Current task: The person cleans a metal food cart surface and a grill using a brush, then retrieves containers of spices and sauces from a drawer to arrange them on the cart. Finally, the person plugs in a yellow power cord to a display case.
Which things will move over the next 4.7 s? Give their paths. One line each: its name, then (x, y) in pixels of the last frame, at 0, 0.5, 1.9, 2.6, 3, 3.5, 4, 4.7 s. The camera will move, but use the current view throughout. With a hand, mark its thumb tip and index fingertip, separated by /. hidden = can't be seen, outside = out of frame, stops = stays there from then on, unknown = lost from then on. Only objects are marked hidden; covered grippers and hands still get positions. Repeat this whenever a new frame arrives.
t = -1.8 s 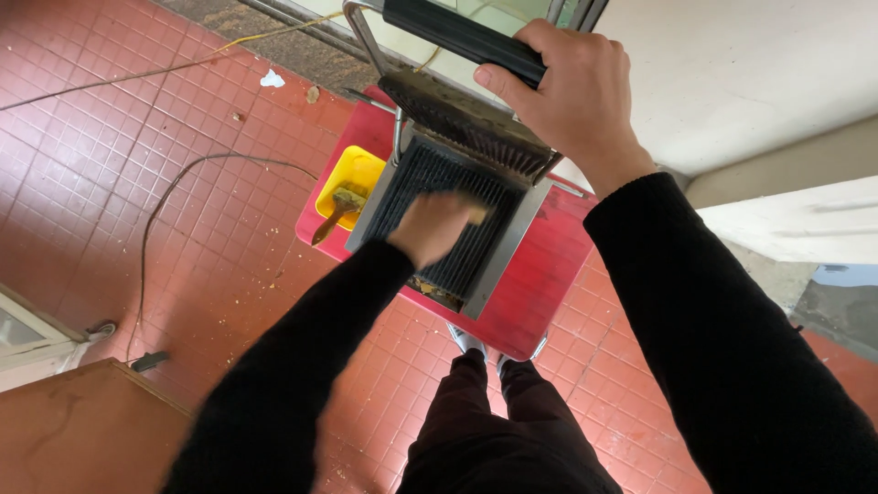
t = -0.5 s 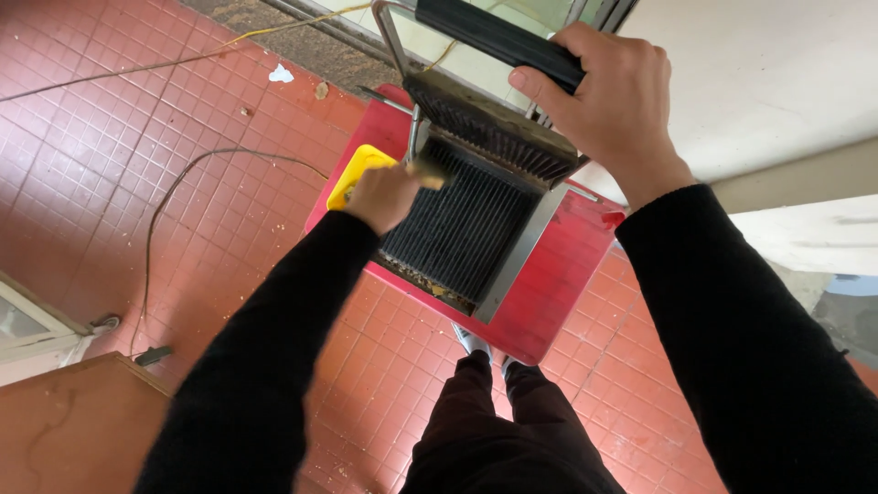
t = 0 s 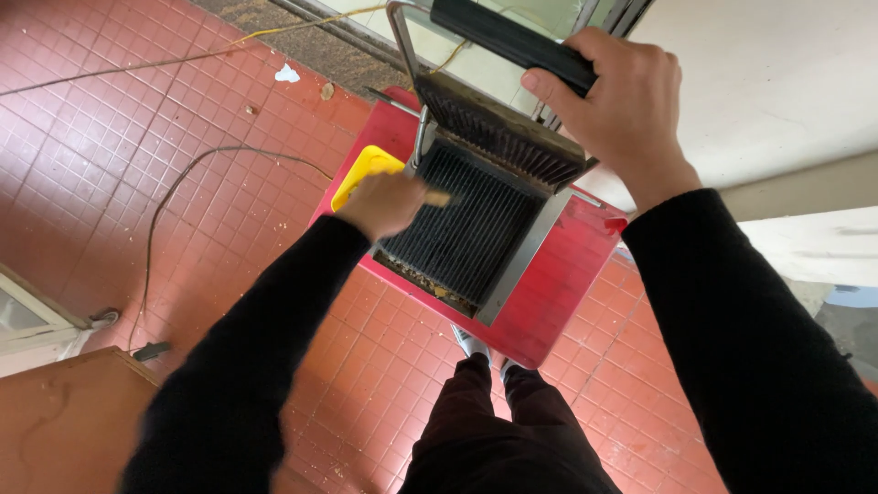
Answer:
wooden cleaning brush: (432, 196) (370, 296) (541, 388) (501, 462) (482, 456) (518, 410) (558, 351) (608, 275)
grill press lid with black handle: (502, 123) (500, 123) (492, 147) (451, 221) stops
left hand: (416, 201)/(432, 204) (368, 280)/(371, 278) (528, 403)/(529, 398) outside/(501, 472) (488, 489)/(483, 466) (521, 437)/(520, 419) (589, 266)/(589, 261) (608, 292)/(600, 279)
right hand: (529, 71)/(567, 70) (528, 69)/(565, 72) (510, 139)/(511, 144) (421, 346)/(421, 334) (424, 349)/(414, 312) (492, 314)/(481, 298) (560, 264)/(532, 242) (559, 269)/(540, 259)

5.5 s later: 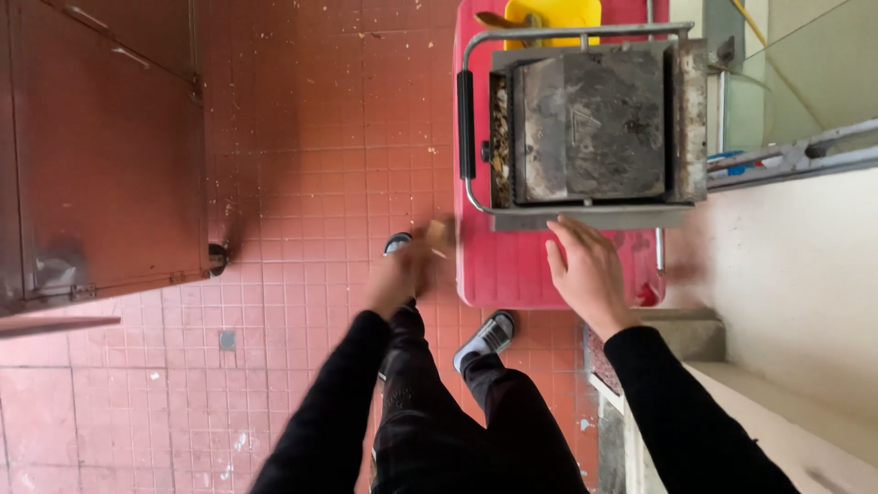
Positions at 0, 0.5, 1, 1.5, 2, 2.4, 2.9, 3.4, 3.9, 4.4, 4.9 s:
wooden cleaning brush: (434, 240) (425, 152) (434, 85) (454, 6) outside (380, 128) (563, 272) (538, 281) hidden hidden hidden
steel cart drawer: outside outside outside outside outside outside outside outside outside outside (6, 149)
left hand: (417, 262)/(430, 253) (410, 177)/(420, 169) (412, 99)/(424, 104) (426, 13)/(439, 16) outside (333, 170)/(361, 156) (493, 285)/(548, 273) (446, 281)/(459, 263) (109, 205)/(99, 159) outside (32, 140)/(19, 156)
right hand: (547, 242)/(548, 225) (522, 212)/(531, 206) (518, 213)/(530, 210) (511, 205)/(528, 206) (508, 208)/(528, 208) (524, 214)/(536, 207) (595, 363)/(585, 358) (431, 269)/(441, 240) (78, 120)/(93, 143) outside outside

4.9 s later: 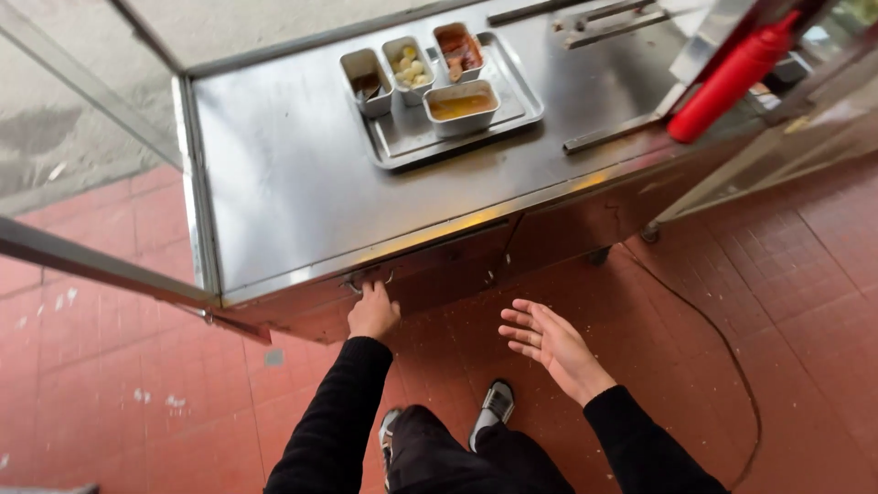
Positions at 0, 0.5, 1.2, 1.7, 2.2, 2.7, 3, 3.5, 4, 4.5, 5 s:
steel cart drawer: (384, 279) (387, 306) (401, 319) stops
steel tray: (450, 103) (450, 103) (450, 103) (450, 111) (461, 145) (465, 164) stops
oval tin of red shreds: hidden (309, 297) (309, 297) (309, 297) (309, 297) (309, 297) (310, 311) (309, 311) (296, 352) (333, 233) (384, 27)
oval tin of white shreds: hidden (414, 261) (414, 261) (414, 261) (414, 261) (414, 261) (418, 273) (426, 267) (475, 280) (533, 134) (510, 14)
left hand: (397, 305)/(381, 292) (417, 372)/(404, 364) (449, 245)/(445, 232) (460, 177)/(449, 150) (479, 222)/(465, 196) (355, 303)/(341, 281) (303, 326)/(282, 328) (298, 332)/(292, 334) (268, 385)/(266, 397) (308, 299)/(320, 296) (367, 73)/(364, 77)
right hand: (537, 306)/(516, 304) (511, 262)/(492, 266) (497, 215)/(482, 219) (567, 204)/(547, 208) (536, 215)/(518, 224) (455, 272)/(457, 275) (432, 283)/(444, 275) (444, 276)/(455, 270) (520, 283)/(519, 283) (589, 158)/(577, 150) (543, 37)/(540, 33)

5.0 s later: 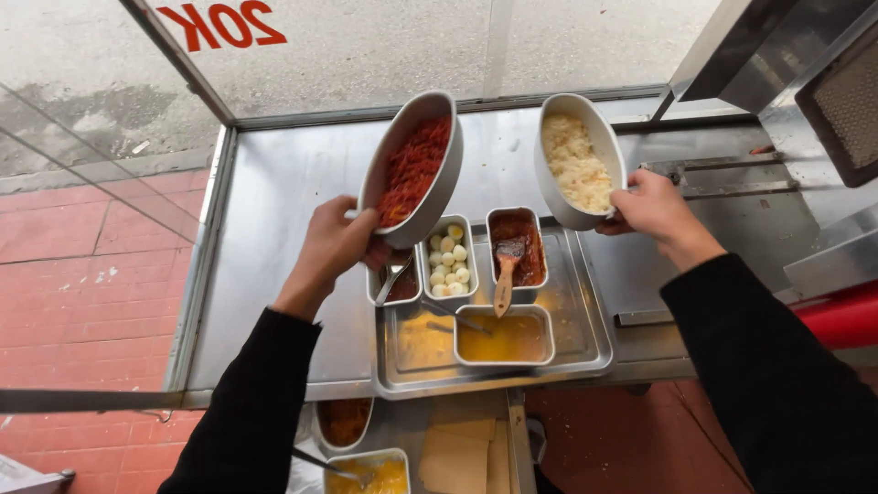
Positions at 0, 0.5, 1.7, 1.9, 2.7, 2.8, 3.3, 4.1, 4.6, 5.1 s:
oval tin of red shreds: (412, 169) (471, 135) (490, 132) (484, 132) (491, 139) stops
oval tin of white shreds: (579, 161) (547, 135) stops
oval tin of orange shreds: (343, 421) (343, 421) (343, 421) (343, 421) (343, 421) (343, 421) (343, 421) (342, 420) outside (393, 169)
left hand: (376, 221)/(378, 214) (454, 171)/(446, 174) (485, 169)/(460, 154) (479, 170)/(459, 153) (433, 170)/(417, 139) (378, 226)/(380, 204) (296, 440)/(294, 433) (325, 441)/(323, 457) outside (359, 226)/(344, 244)
right hand: (613, 199)/(612, 187) (571, 168)/(572, 158) (566, 181)/(579, 168) (568, 186)/(574, 168) (553, 194)/(544, 184) (519, 225)/(506, 215) (408, 463)/(412, 453) (362, 437)/(374, 422) (357, 468)/(361, 475) (519, 281)/(502, 287)

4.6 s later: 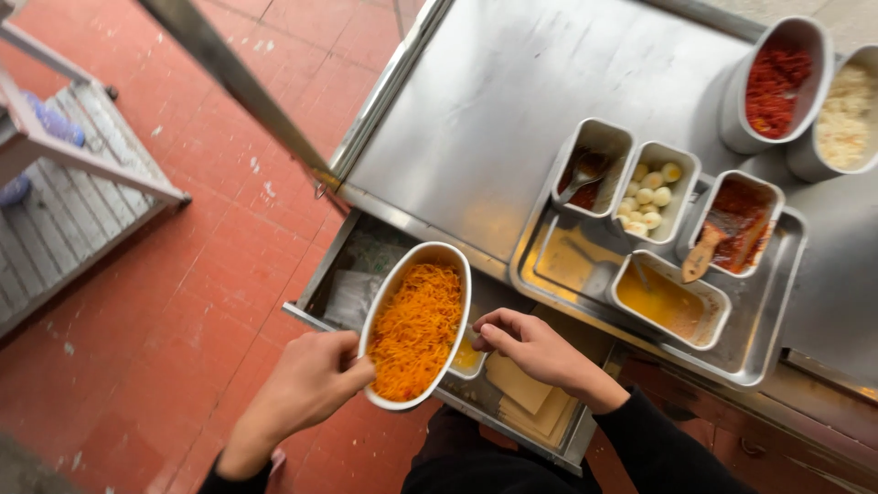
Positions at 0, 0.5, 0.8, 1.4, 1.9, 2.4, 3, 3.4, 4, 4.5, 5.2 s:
steel tray: (656, 261) (656, 261) (656, 261) (656, 261) (656, 261) (542, 226) (487, 208) stops
oval tin of orange shreds: (414, 327) (712, 54) (718, 50) (698, 61) stops
rectangular tin of red sauce with brush: (735, 224) (735, 224) (735, 224) (735, 224) (735, 224) (735, 224) (735, 224) (545, 169) (639, 180) (808, 236) (819, 227)
left hand: (370, 365)/(340, 372) (624, 103)/(599, 113) (671, 77)/(658, 88) (669, 42)/(648, 54) (524, 207)/(509, 203) (425, 165)/(415, 165) (442, 156)/(448, 139) (534, 133)/(507, 128) (648, 135)/(602, 123) (861, 197)/(789, 183) (584, 195)/(596, 183)
right hand: (483, 326)/(474, 332) (761, 253)/(725, 249) (857, 296)/(815, 290) (824, 319)/(800, 312) (792, 307)/(794, 315) (684, 259)/(688, 268) (613, 207)/(611, 208) (620, 172)/(606, 178) (760, 197)/(714, 191) outside (798, 283)/(765, 278)

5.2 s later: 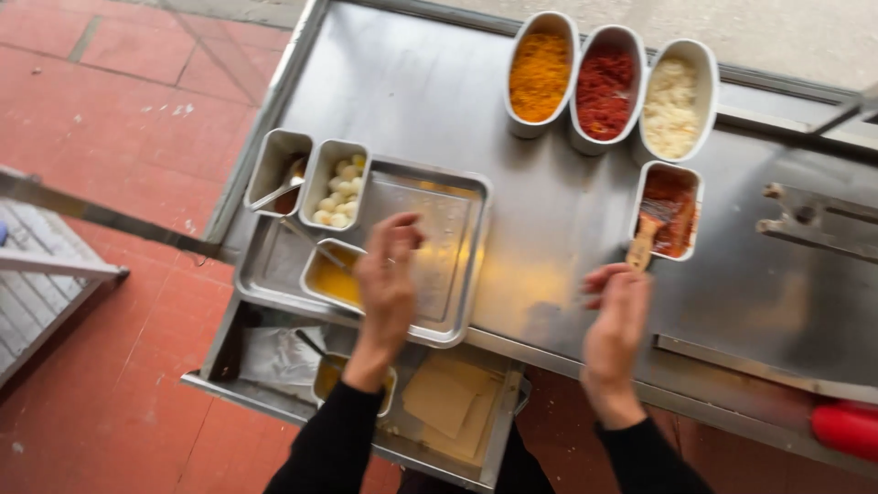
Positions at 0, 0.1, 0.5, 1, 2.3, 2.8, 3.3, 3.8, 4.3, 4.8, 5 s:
rectangular tin of yellow oil with spoon: (336, 276) (336, 276) (345, 284) (499, 256) (589, 198) (599, 194) stops
rectangular tin of quail eggs: (336, 185) (336, 185) (336, 185) (336, 185) (336, 185) (336, 185) (336, 185) (342, 187) (500, 182) (532, 180) (530, 178)
left hand: (401, 231)/(418, 215) (304, 245)/(320, 231) (297, 256)/(304, 252) (455, 295)/(446, 276) (564, 193)/(554, 198) (573, 188)/(564, 192) (306, 233)/(315, 229) (297, 246)/(302, 242) (374, 296)/(369, 283) (380, 298)/(378, 287) (378, 304)/(376, 294)
right hand: (626, 276)/(605, 274) (531, 281)/(514, 274) (411, 287)/(422, 276) (547, 192)/(558, 186) (602, 250)/(611, 234) (601, 249)/(623, 233) (425, 235)/(426, 234) (355, 224)/(359, 236) (501, 230)/(500, 236) (529, 215)/(520, 223) (512, 223)/(506, 224)

